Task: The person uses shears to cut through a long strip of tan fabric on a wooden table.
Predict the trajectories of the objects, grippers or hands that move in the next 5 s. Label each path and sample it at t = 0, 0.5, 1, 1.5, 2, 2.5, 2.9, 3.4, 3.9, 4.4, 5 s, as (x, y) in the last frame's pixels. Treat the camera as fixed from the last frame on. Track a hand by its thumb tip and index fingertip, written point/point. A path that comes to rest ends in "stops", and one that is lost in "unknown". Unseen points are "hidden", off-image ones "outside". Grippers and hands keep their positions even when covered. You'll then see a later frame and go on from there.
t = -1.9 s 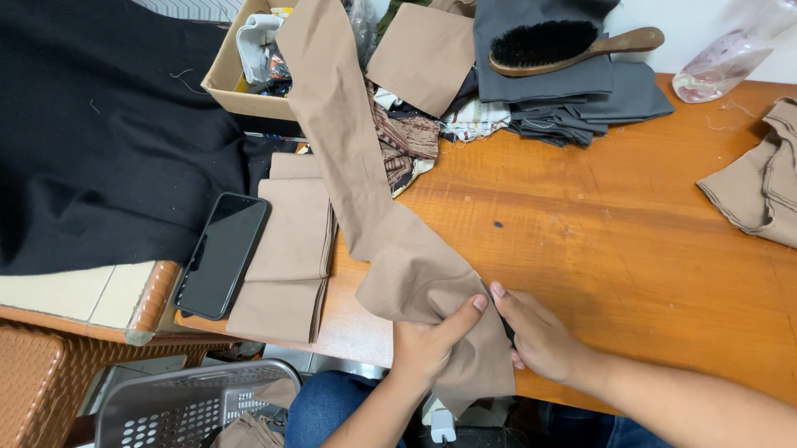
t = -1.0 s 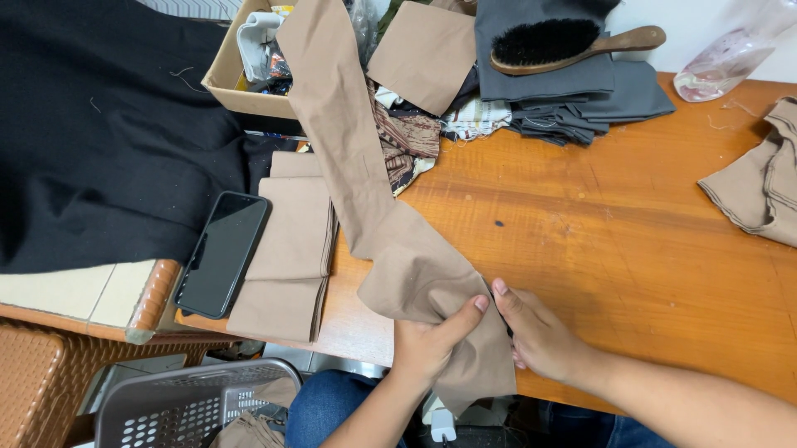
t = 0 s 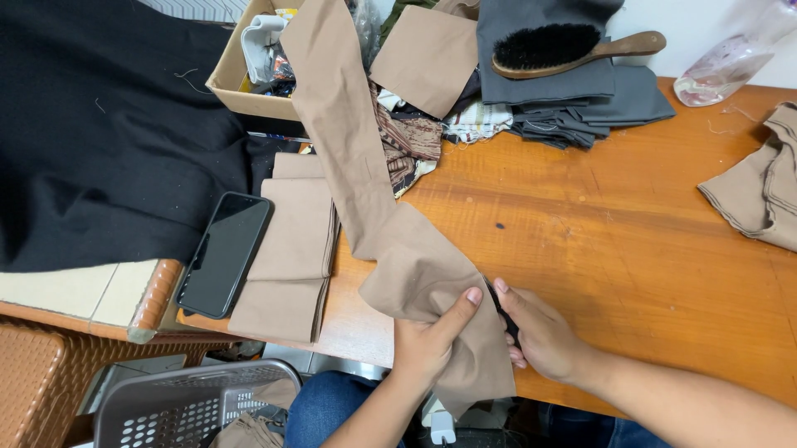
left hand: (472, 291)/(472, 283) (476, 293)/(472, 286) (477, 293)/(472, 288) (478, 294)/(475, 291) (477, 293)/(475, 287) (479, 293)/(472, 288) (479, 293)/(475, 292) (478, 293)/(474, 294) (480, 294)/(474, 295) (478, 293)/(476, 282) (466, 293)/(453, 277)
right hand: (495, 280)/(498, 338) (497, 278)/(500, 339) (498, 279)/(497, 340) (496, 278)/(492, 335) (497, 277)/(501, 337) (498, 278)/(492, 334) (495, 279)/(489, 333) (496, 277)/(499, 337) (496, 278)/(489, 332) (509, 275)/(498, 323) (470, 318)/(473, 327)

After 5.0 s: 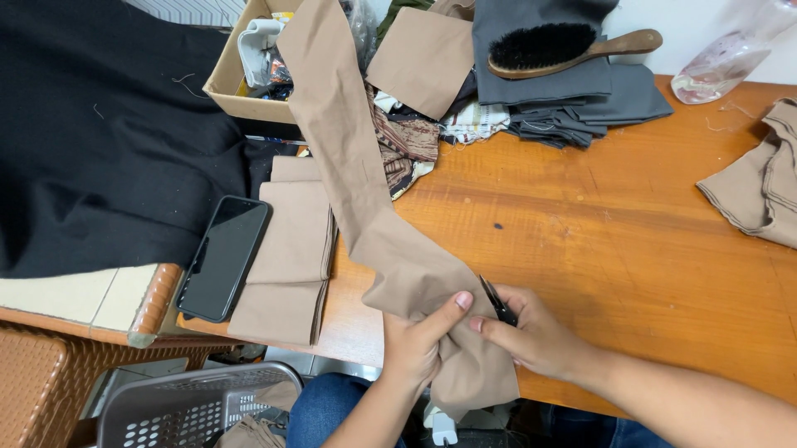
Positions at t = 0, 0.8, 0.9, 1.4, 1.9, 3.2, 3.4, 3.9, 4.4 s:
long tan fabric strip: (366, 219) (355, 223) (358, 223) (355, 227) stops
small black shears: (502, 309) (502, 304) (498, 311) (498, 314) (499, 310) (500, 328) (500, 332) (509, 339) (509, 340)
left hand: (463, 293)/(450, 277) (423, 297)/(409, 251) (403, 285)/(386, 243) (389, 259)/(413, 233) (430, 291)/(426, 246) (464, 291)/(439, 322) (461, 287)/(441, 288) (473, 284)/(450, 311) (473, 284)/(444, 327)
right hand: (468, 319)/(471, 327) (472, 321)/(490, 319) (472, 330)/(492, 332) (474, 336)/(478, 339) (476, 329)/(486, 333) (490, 298)/(481, 336) (491, 301)/(483, 342) (498, 297)/(491, 348) (498, 295)/(495, 349)

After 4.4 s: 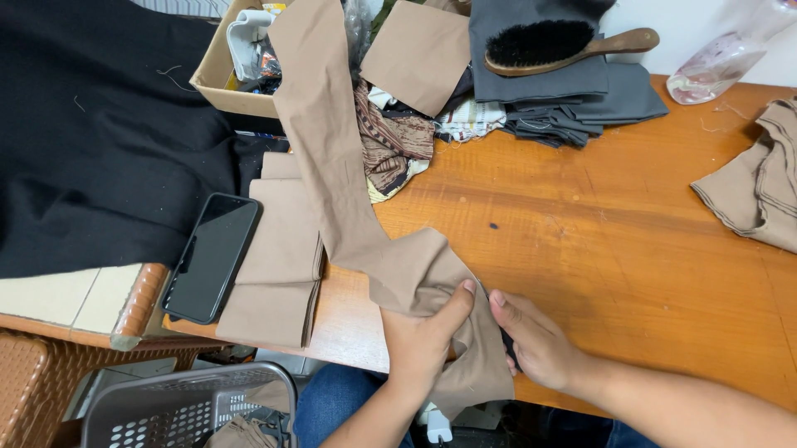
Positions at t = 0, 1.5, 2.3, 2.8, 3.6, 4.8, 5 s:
left hand: (470, 282)/(440, 325) (467, 286)/(444, 289) (470, 287)/(430, 326) (469, 287)/(452, 284) (483, 293)/(463, 315) (484, 295)/(464, 314) (483, 295)/(466, 300)

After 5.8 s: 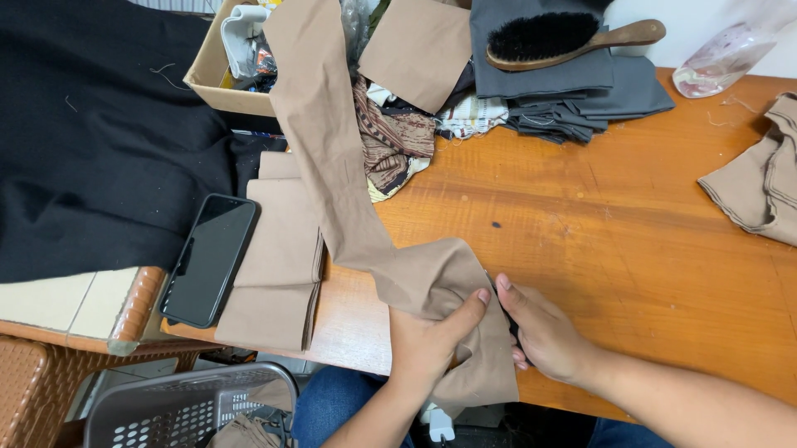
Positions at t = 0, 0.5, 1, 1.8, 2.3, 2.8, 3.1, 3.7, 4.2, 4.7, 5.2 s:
left hand: (482, 292)/(467, 292) (484, 294)/(466, 299) (476, 285)/(464, 295) (485, 292)/(471, 287) (484, 292)/(472, 287) (490, 294)/(478, 292) (490, 294)/(481, 287) (483, 289)/(471, 286) (477, 282)/(460, 285) (478, 284)/(466, 284) (463, 279)/(447, 321)

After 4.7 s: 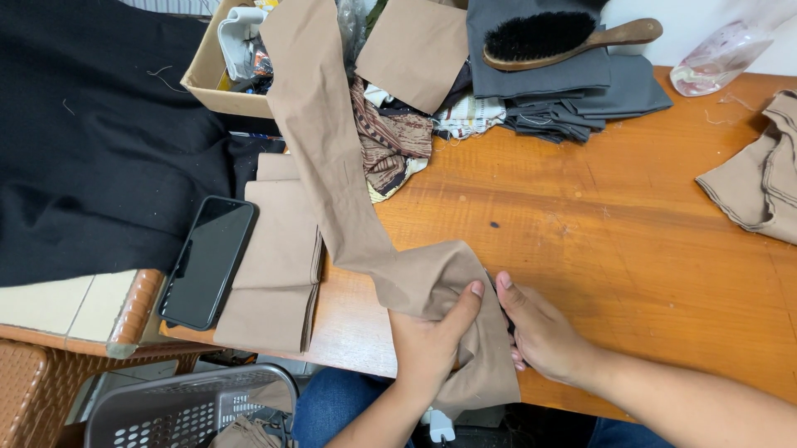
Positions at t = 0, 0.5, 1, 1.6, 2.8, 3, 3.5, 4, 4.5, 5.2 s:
small black shears: (508, 322) (505, 322) (506, 327) (507, 332) (505, 319) (504, 320) (512, 306) (514, 296) (513, 320) (514, 328)
left hand: (475, 284)/(463, 284) (461, 280)/(445, 321) (463, 278)/(452, 345) (465, 279)/(453, 348) (465, 280)/(457, 307) (461, 276)/(462, 289) (438, 271)/(448, 253) (473, 289)/(448, 322) (483, 295)/(468, 289) (481, 293)/(464, 312)
right hand: (502, 275)/(493, 336) (500, 282)/(501, 338) (502, 285)/(499, 352) (502, 284)/(494, 349) (501, 284)/(499, 331) (498, 284)/(498, 328) (478, 315)/(494, 321) (488, 302)/(498, 313) (509, 285)/(504, 334) (503, 287)/(505, 339)

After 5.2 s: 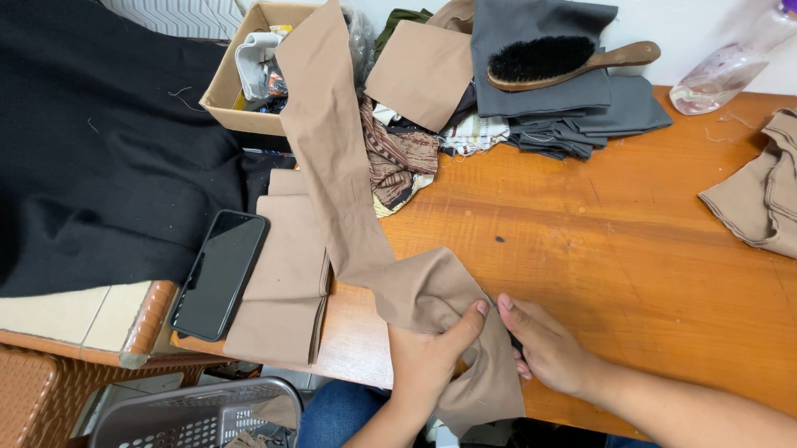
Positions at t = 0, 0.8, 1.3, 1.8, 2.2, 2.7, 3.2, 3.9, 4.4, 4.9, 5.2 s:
long tan fabric strip: (359, 241) (359, 242) (361, 243) (371, 236) (352, 243) (386, 229) (387, 237) (386, 239) (382, 238) (375, 242) (372, 242)
small black shears: (513, 339) (513, 341) (511, 327) (508, 322) (507, 356) (506, 325) (509, 311) (509, 312) (504, 334) (504, 322) (504, 313)
left hand: (481, 303)/(464, 322) (481, 304)/(451, 346) (482, 304)/(469, 298) (420, 292)/(416, 257) (409, 308)/(381, 254) (445, 344)/(435, 305) (459, 341)/(434, 303) (464, 352)/(436, 303) (459, 357)/(457, 333) (454, 344)/(453, 306) (458, 345)/(454, 317)
right hand: (502, 298)/(505, 349) (500, 297)/(503, 349) (507, 291)/(502, 337) (480, 339)/(507, 344) (484, 378)/(510, 377) (475, 338)/(473, 338) (478, 322)/(488, 334) (480, 321)/(478, 327) (470, 351)/(486, 355) (470, 338)/(480, 346) (474, 328)/(483, 337)

